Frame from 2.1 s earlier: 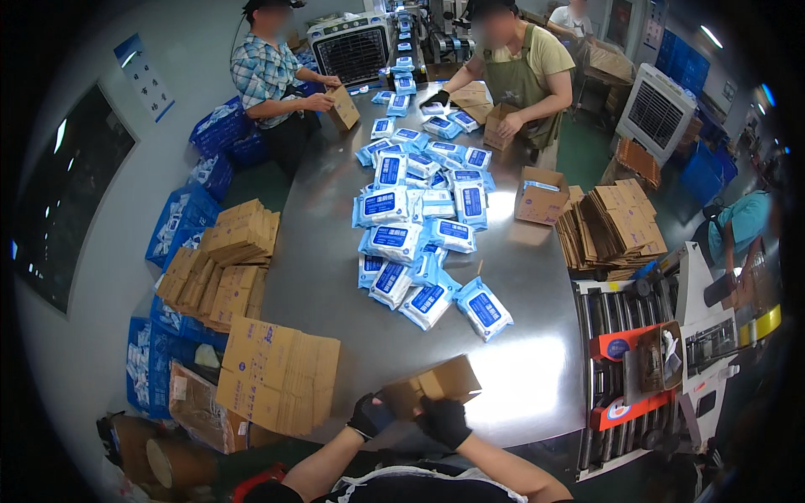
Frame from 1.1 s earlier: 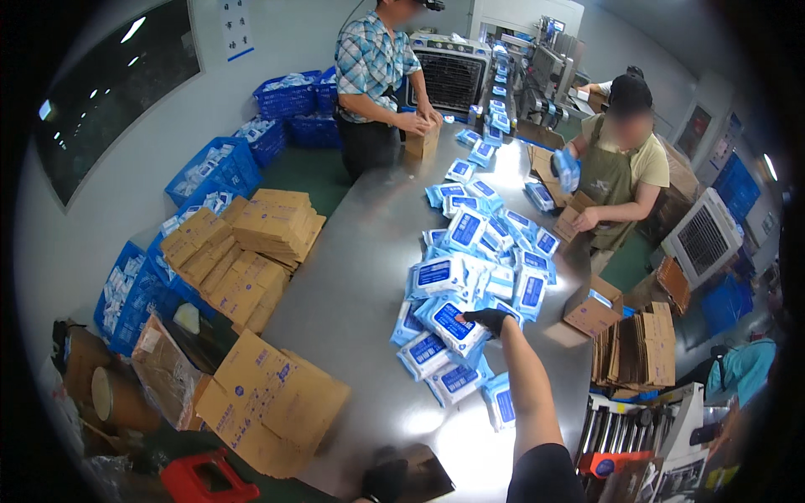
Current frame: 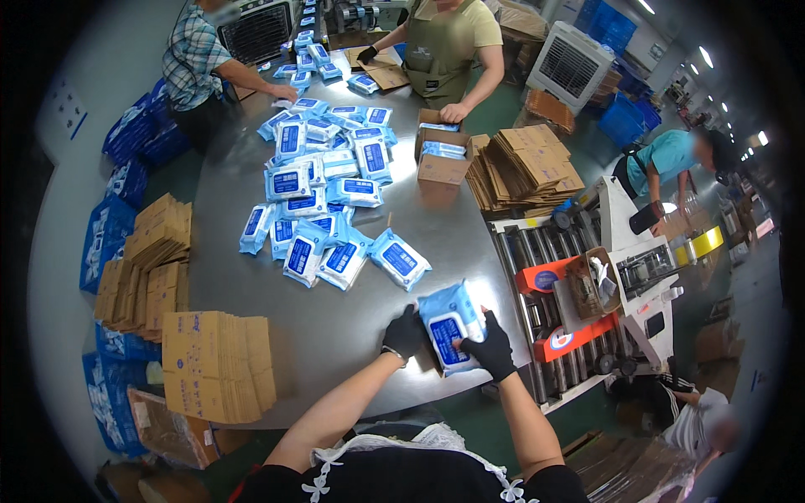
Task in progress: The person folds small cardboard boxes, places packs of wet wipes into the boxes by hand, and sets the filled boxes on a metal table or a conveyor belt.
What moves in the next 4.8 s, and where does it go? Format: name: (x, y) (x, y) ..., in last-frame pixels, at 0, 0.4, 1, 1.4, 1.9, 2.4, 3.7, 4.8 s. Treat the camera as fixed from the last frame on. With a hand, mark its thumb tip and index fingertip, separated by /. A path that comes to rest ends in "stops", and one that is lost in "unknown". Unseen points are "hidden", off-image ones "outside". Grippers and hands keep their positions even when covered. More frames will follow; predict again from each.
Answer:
small cardboard box: (428, 342) (477, 322) (489, 321) (466, 342) (498, 339) hidden hidden hidden
small cardboard box: (209, 365) (209, 365) (209, 365) (209, 365) (209, 365) (214, 375) (379, 349) (392, 371)
blue wet wipe packs: (453, 328) (502, 306) (490, 317) (471, 340) hidden hidden hidden hidden
left hand: (421, 322)/(414, 311) (471, 292)/(465, 295) (461, 317)/(457, 318) (462, 347)/(446, 345) (474, 349)/(471, 337) (173, 388)/(152, 381) (376, 342)/(370, 328) (359, 362)/(354, 355)
right hand: (455, 344)/(480, 306) (505, 322)/(522, 295) (499, 337)/(500, 318) (483, 376)/(483, 355) (461, 335)/(470, 322) (397, 345)/(398, 334) (383, 325)/(388, 320) (397, 266)/(410, 249)

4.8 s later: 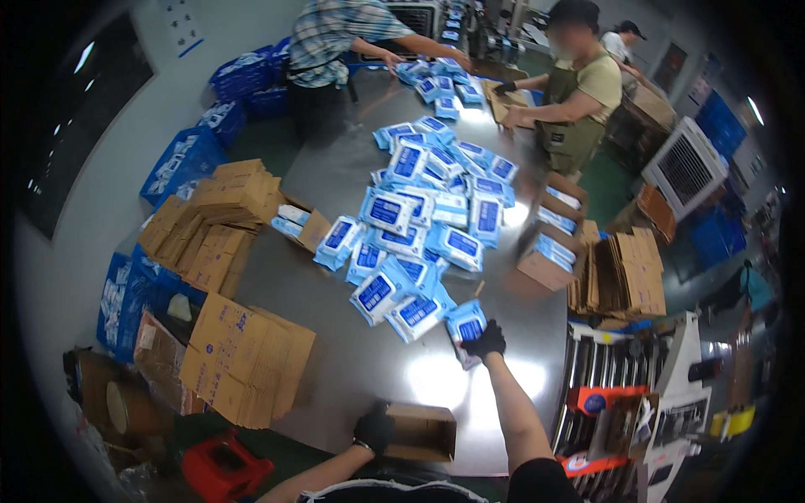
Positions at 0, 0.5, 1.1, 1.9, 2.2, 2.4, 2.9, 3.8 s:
small cardboard box: (416, 433) (414, 444) (436, 443) (459, 450) (456, 444) (449, 437) (563, 435) hidden
small cardboard box: (243, 360) (243, 360) (243, 360) (243, 360) (243, 360) (243, 360) (243, 360) (419, 426)
blue wet wipe pack: (468, 332) (380, 281) (437, 456) (443, 448) hidden hidden hidden hidden
blue wet wipe pack: (379, 293) (406, 353) (447, 432) (453, 434) hidden hidden hidden hidden
left hand: (390, 417)/(388, 407) (400, 423)/(397, 409) (432, 420)/(424, 410) (438, 433)/(437, 426) (437, 453)/(443, 435) (446, 439)/(444, 412) (386, 412)/(385, 394) (420, 446)/(422, 407)
right hand: (467, 337)/(487, 325) (382, 278)/(408, 285) (445, 466)/(447, 444) (442, 467)/(459, 454) (440, 456)/(448, 452) (451, 434)/(456, 427) (562, 425)/(561, 417) (411, 429)/(418, 409)

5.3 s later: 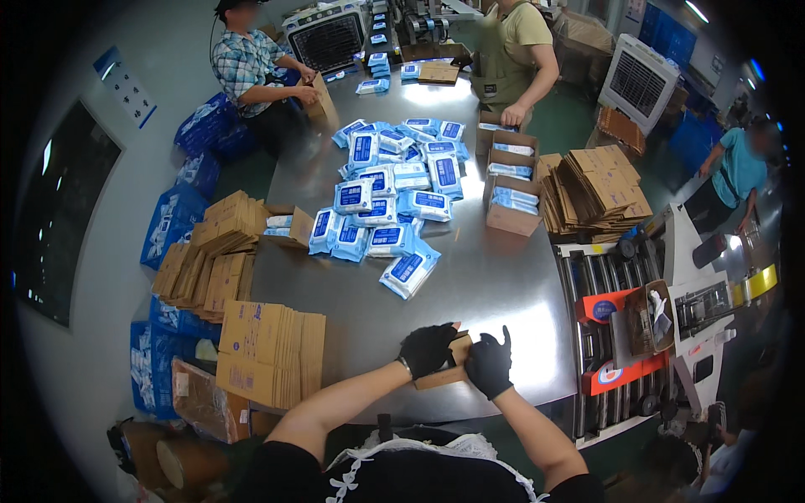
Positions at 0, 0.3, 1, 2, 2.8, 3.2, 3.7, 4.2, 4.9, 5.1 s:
small cardboard box: (445, 361) (439, 358) (394, 347) (414, 361) (442, 372) (457, 362) (605, 339) hidden hidden hidden
blue wet wipe pack: (409, 270) (409, 270) (393, 270) (395, 252) (446, 380) hidden hidden hidden hidden hidden
blue wet wipe pack: (389, 240) (389, 240) (389, 240) hidden (448, 363) hidden hidden hidden hidden hidden
cardboard box filled with wipes: (513, 207) (513, 207) (513, 207) (513, 207) (513, 207) (513, 207) (513, 207) (489, 304) (518, 338) (587, 334)
left hand: (450, 346)/(451, 331) (435, 387)/(442, 349) (398, 362)/(399, 358) (420, 355)/(419, 355) (432, 365)/(419, 363) (446, 368)/(430, 350) (513, 268)/(506, 237) (466, 337)/(456, 335) (486, 358)/(490, 331) (501, 228)/(494, 199)
right hand: (470, 359)/(471, 351) (473, 352)/(465, 355) (388, 288)/(391, 278) (402, 251)/(407, 243) (475, 394)/(488, 378) (452, 375)/(452, 369) (562, 358)/(569, 337) (505, 343)/(517, 314) (478, 343)/(492, 319) (543, 350)/(554, 329)

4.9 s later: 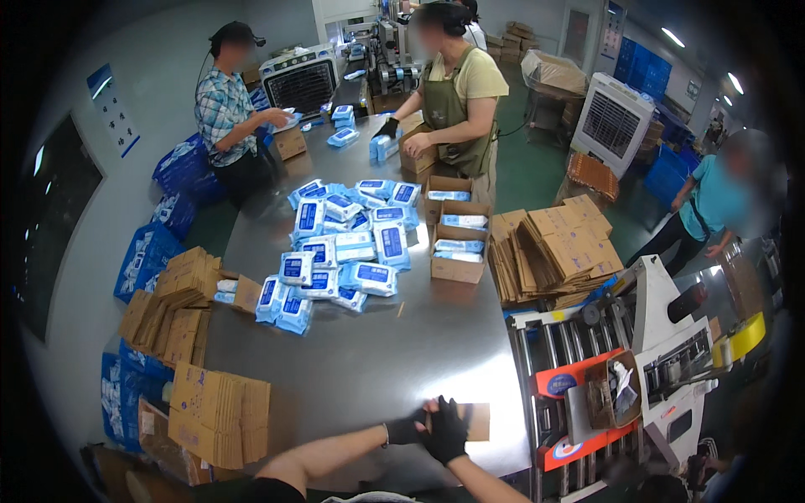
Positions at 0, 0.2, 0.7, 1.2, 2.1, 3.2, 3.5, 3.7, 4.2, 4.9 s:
cardboard box filled with wipes: (460, 421) (531, 424) (553, 422) hidden hidden hidden hidden hidden hidden hidden
cardboard box filled with wipes: (458, 254) (458, 254) (441, 330) (417, 391) (541, 429) hidden hidden hidden hidden hidden
cardboard box filled with wipes: (463, 221) (463, 221) (463, 221) (463, 221) (470, 241) (483, 441) (534, 419) hidden hidden hidden
left hand: (434, 432)/(440, 406) (451, 302)/(445, 270) (419, 352)/(413, 350) (404, 406)/(397, 386) (452, 251)/(451, 236) (462, 455)/(465, 435) (412, 464)/(416, 440) (251, 422)/(241, 406) (221, 433)/(203, 416) (216, 408)/(197, 399)
right hand: (418, 424)/(433, 401) (491, 430)/(503, 409) (494, 419)/(511, 398) (416, 407)/(415, 399) (504, 444)/(512, 426) (439, 438)/(451, 419) (526, 430)/(528, 411) (466, 440)/(473, 424) (249, 424)/(257, 424) (241, 422)/(256, 422)

